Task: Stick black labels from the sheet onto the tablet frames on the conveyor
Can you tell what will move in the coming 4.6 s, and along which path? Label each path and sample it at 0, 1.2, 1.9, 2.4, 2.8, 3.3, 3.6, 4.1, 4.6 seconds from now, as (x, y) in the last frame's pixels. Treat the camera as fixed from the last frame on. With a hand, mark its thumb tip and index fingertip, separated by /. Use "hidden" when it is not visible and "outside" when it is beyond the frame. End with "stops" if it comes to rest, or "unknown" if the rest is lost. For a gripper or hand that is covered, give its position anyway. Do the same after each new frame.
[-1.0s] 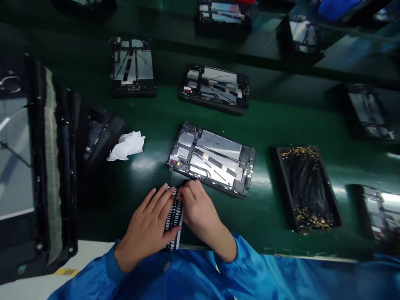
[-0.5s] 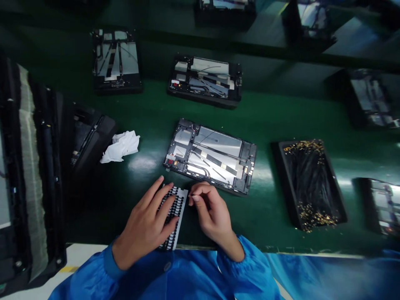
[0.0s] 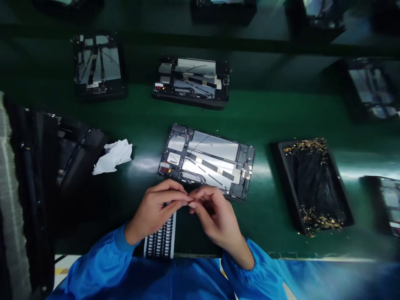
small black label: (190, 202) (189, 183) (189, 182) (190, 183) (191, 183) (193, 183) (192, 183) (191, 184) hidden
left hand: (185, 198)/(193, 200) (176, 187)/(187, 182) (175, 190)/(188, 181) (176, 190)/(189, 182) (178, 191)/(190, 182) (176, 191)/(190, 182) (175, 189)/(185, 180) (168, 200)/(177, 193) (173, 225)/(169, 193)
right hand: (190, 203)/(193, 200) (195, 191)/(187, 182) (194, 190)/(186, 179) (194, 189)/(189, 182) (197, 188)/(193, 186) (198, 187)/(195, 185) (198, 187)/(194, 187) (195, 187)/(193, 186) (190, 183)/(187, 186)

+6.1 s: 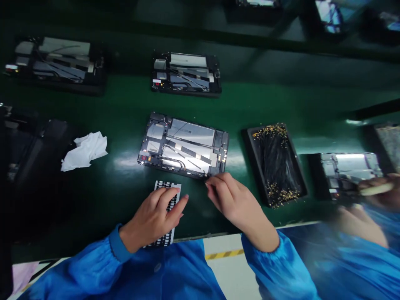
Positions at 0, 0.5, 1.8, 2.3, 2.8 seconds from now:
white sheet of black labels: (164, 214) (183, 222) stops
small black label: (206, 182) (196, 191) (203, 176) stops
left hand: (179, 208)/(187, 197) (193, 187)/(197, 189) (185, 186)/(197, 173) (187, 187)/(202, 175) (187, 187)/(203, 174)
right hand: (209, 186)/(204, 186) (198, 197)/(193, 194) (209, 180)/(205, 177) (212, 179)/(208, 174) (211, 178)/(208, 179)

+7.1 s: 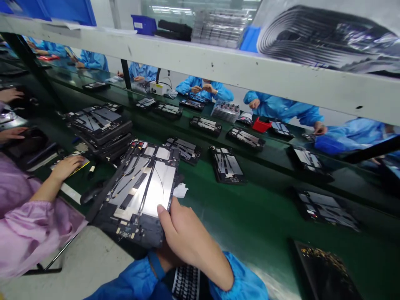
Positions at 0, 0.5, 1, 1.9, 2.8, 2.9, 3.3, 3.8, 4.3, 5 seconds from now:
tablet frame with silver interior: (183, 150) (177, 148) (190, 170) (228, 231) stops
white sheet of black labels: (186, 282) (186, 282) (186, 282) (202, 260) (204, 264) (204, 264) (204, 269) stops
small black label: hidden hidden hidden hidden (204, 258) (209, 261) (215, 247) (214, 246) (215, 244) hidden

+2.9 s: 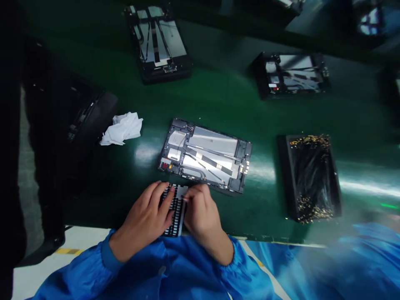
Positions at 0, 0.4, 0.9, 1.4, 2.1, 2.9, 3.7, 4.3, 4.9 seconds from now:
white sheet of black labels: (174, 210) (178, 210) (178, 210) (178, 210) (177, 213) (177, 217) (179, 217) (178, 216) (177, 211)
small black label: (184, 198) (190, 181) (188, 180) (189, 178) hidden hidden hidden hidden hidden
small black label: hidden hidden hidden hidden hidden hidden (186, 202) (186, 201) (196, 183)
left hand: (166, 204)/(172, 189) (171, 203)/(181, 178) (182, 201)/(183, 177) (182, 199)/(186, 177) (176, 196)/(183, 183) (177, 201)/(184, 193) (178, 198)/(182, 191) (177, 199)/(182, 192) (181, 194)/(180, 183)
right hand: (192, 197)/(182, 198) (200, 180)/(190, 179) (198, 179)/(189, 179) (194, 181)/(189, 178) (191, 195)/(183, 192) (189, 198)/(183, 196) (186, 200)/(188, 208) (184, 199)/(191, 216) (201, 190)/(194, 186)

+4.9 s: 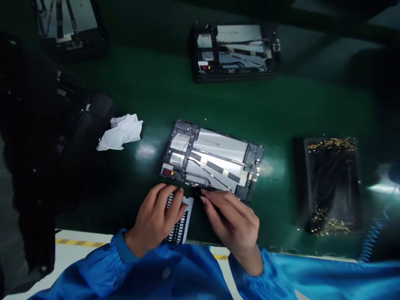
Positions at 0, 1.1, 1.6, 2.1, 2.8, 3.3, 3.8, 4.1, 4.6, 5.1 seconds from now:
small black label: (199, 193) (194, 186) (195, 186) (194, 185) (194, 186) (195, 186) (195, 186) hidden hidden hidden
left hand: (183, 202)/(182, 191) (181, 198)/(182, 181) (180, 197)/(180, 180) (175, 196)/(189, 183) (176, 198)/(190, 183) (174, 197)/(190, 183) (176, 197)/(192, 184) (176, 197)/(189, 183) (174, 217)/(182, 206) (172, 213)/(182, 200)
right hand: (205, 200)/(197, 196) (200, 193)/(193, 183) (200, 192)/(193, 185) (200, 191)/(193, 184) (199, 190)/(195, 187) (201, 191)/(196, 187) (201, 192)/(194, 188) (190, 216)/(184, 212) (186, 221)/(184, 223) (186, 207)/(182, 214)

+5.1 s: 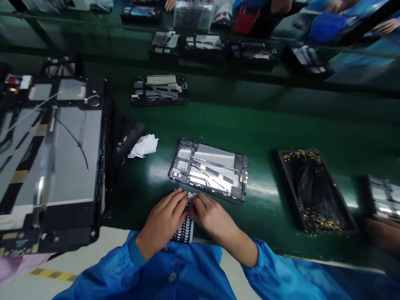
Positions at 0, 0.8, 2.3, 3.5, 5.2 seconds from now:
tablet frame with silver interior: (209, 169) (209, 169) (209, 169) (209, 169) (199, 88)
white sheet of black labels: (184, 222) (189, 220) (210, 220) stops
small black label: (189, 200) (192, 200) (230, 192) (230, 195) hidden
left hand: (181, 209)/(189, 198) (186, 200)/(192, 204) (207, 210)/(228, 191) (208, 210)/(228, 191) (175, 197)/(169, 175)
right hand: (193, 202)/(190, 210) (197, 209)/(190, 199) (238, 202)/(231, 188) (236, 200)/(231, 197) (202, 105)/(202, 111)

